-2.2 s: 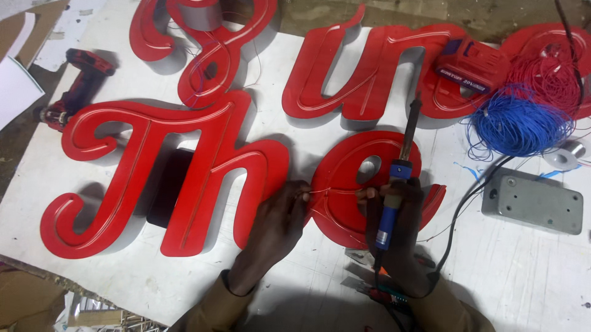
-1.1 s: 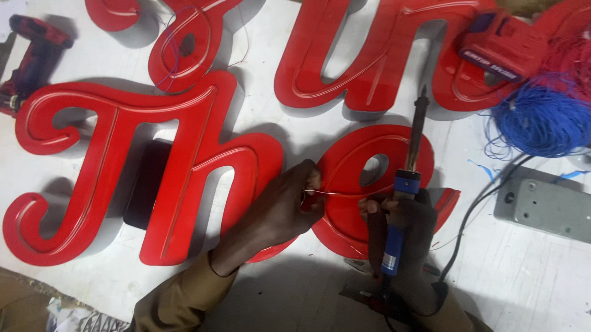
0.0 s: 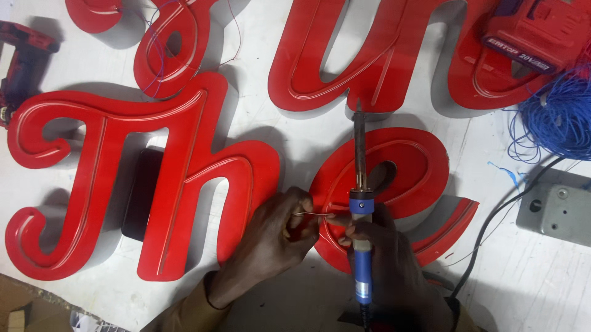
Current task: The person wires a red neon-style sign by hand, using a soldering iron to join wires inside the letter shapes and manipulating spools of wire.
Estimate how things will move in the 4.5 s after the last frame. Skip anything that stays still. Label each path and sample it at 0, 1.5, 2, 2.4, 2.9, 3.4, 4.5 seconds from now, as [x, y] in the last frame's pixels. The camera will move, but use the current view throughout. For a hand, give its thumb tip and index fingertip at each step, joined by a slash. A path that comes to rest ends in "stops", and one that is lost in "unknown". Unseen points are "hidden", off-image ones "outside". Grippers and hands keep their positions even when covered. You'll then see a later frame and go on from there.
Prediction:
blue-handled soldering iron: [362, 204] [359, 214] [377, 213] [358, 211] [361, 219] stops
short thin red wire: [316, 214] hidden hidden hidden [293, 236] [304, 217] hidden
left hand: [317, 224]/[308, 217] [309, 227]/[309, 236] [297, 235]/[326, 221] [299, 235]/[318, 226] [287, 245]/[300, 226] [306, 215]/[294, 225] [296, 225]/[298, 227]
right hand: [348, 242]/[354, 236] [347, 255]/[349, 246] [364, 246]/[362, 225] [346, 248]/[348, 241] [352, 255]/[349, 246] [352, 248]/[354, 246] [349, 261]/[350, 246]

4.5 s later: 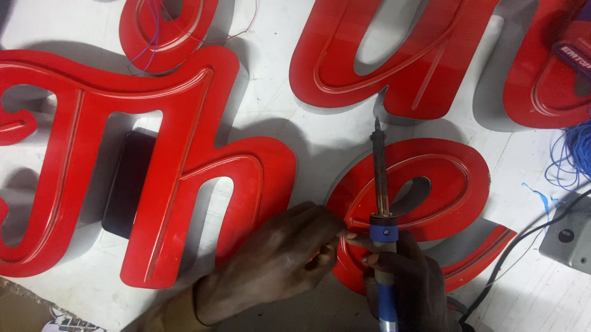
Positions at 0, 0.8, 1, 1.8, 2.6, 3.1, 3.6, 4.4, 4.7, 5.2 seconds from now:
blue-handled soldering iron: [384, 231] [386, 232] [387, 232] [379, 231] [416, 231] [451, 230] [457, 220] [443, 216] [443, 216] [521, 225]
left hand: [323, 242]/[330, 248] [348, 236]/[355, 244] [367, 245]/[366, 235] [339, 238]/[356, 240] [324, 238]/[335, 245] [328, 241]/[328, 242] [314, 251]/[315, 256] [329, 244]/[330, 250] [329, 240]/[330, 245] [327, 254]/[346, 237]

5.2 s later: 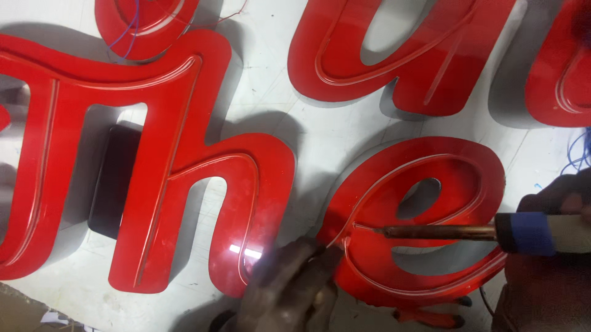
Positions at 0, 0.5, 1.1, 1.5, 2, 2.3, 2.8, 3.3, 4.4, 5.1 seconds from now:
blue-handled soldering iron: [526, 232] [500, 235] [461, 239] [472, 228] [520, 230] [523, 235] [462, 235] [403, 255] [393, 264] [391, 261]
left hand: [321, 267]/[341, 250] [326, 276]/[348, 246] [326, 282]/[345, 248] [316, 273]/[345, 251] [310, 282]/[336, 270] [303, 279]/[348, 250] [290, 286]/[347, 252] [292, 287]/[346, 254] [307, 267]/[327, 262] [313, 260]/[335, 252]

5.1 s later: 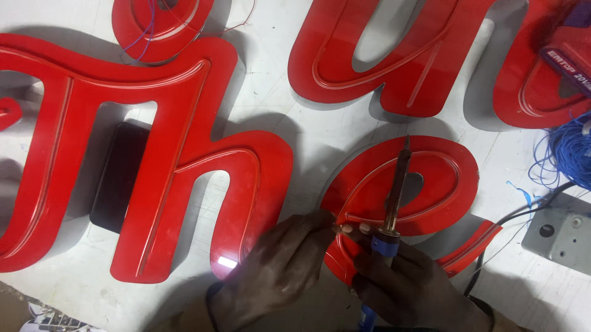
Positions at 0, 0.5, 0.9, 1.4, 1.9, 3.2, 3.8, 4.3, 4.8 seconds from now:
blue-handled soldering iron: [385, 243] [386, 243] [385, 243] [384, 242] [385, 240] [386, 235] stops
short thin red wire: [337, 228] [340, 233] [330, 241] [329, 242] [327, 241] [328, 239] stops
left hand: [315, 236]/[336, 228] [325, 240]/[340, 241] [330, 237]/[332, 240] [334, 239]/[333, 223] [332, 245]/[328, 224] [333, 269]/[349, 235] [331, 277]/[346, 234] [329, 278]/[345, 233] [328, 274]/[346, 232]
right hand: [354, 277]/[363, 280] [356, 276]/[363, 280] [356, 280]/[360, 280] [351, 277]/[363, 276] [351, 280]/[360, 276] [364, 266]/[366, 272] [367, 265]/[364, 270] stops

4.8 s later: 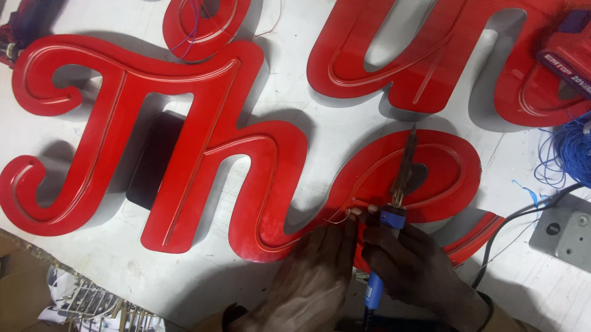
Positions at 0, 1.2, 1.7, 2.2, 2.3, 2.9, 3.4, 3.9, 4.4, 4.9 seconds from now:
blue-handled soldering iron: [392, 218] [429, 178] [407, 170] [449, 187] [461, 190] [441, 196] [385, 201] [383, 208] stops
short thin red wire: [337, 220] [342, 219] [342, 221] [344, 208] [342, 208] [345, 210] [339, 214] [338, 216] [343, 211] [338, 214]
left hand: [335, 255]/[353, 217] [345, 256]/[358, 214] [334, 241]/[352, 221] [340, 229]/[344, 224] [341, 233]/[347, 221] [333, 251]/[352, 214] [320, 254]/[347, 219] [306, 239]/[340, 230] [304, 215]/[334, 215] [338, 200]/[340, 204]
right hand: [376, 249]/[372, 255] [395, 212]/[372, 207] [371, 209]/[360, 197] [438, 207]/[429, 217] [433, 211]/[434, 235] [393, 231]/[405, 231] [365, 239]/[364, 239] [367, 242]/[366, 241] [350, 269]/[363, 242] [358, 263]/[363, 243]

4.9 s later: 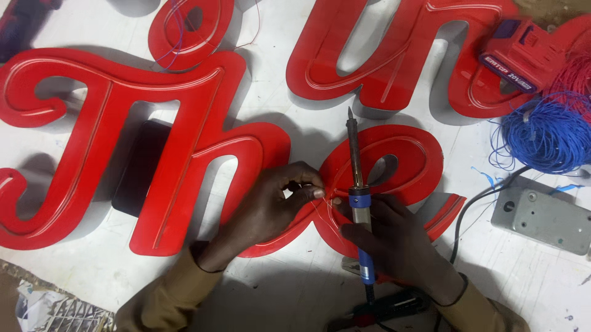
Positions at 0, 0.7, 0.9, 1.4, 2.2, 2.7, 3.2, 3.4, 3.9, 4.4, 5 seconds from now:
short thin red wire: [322, 204] [330, 206] [332, 209] [330, 202] [330, 204] [330, 203] [330, 190] [330, 191] [331, 198] [326, 193] [326, 197]
left hand: [322, 191]/[324, 194] [326, 200]/[340, 200] [334, 198]/[342, 204] [326, 190]/[335, 199] [326, 191]/[338, 190] [319, 195]/[333, 195] [329, 207]/[338, 200] [330, 207]/[338, 200] [334, 209]/[338, 195] [328, 214]/[322, 200] [311, 233]/[335, 204]
right hand: [344, 250]/[347, 231] [351, 235]/[348, 229] [352, 234]/[349, 231] [351, 234]/[350, 231] [351, 238]/[345, 230] [351, 234]/[347, 230] [351, 238]/[346, 230] [350, 236]/[346, 228] [350, 236]/[346, 228] [350, 235]/[348, 228] [352, 230]/[349, 228]

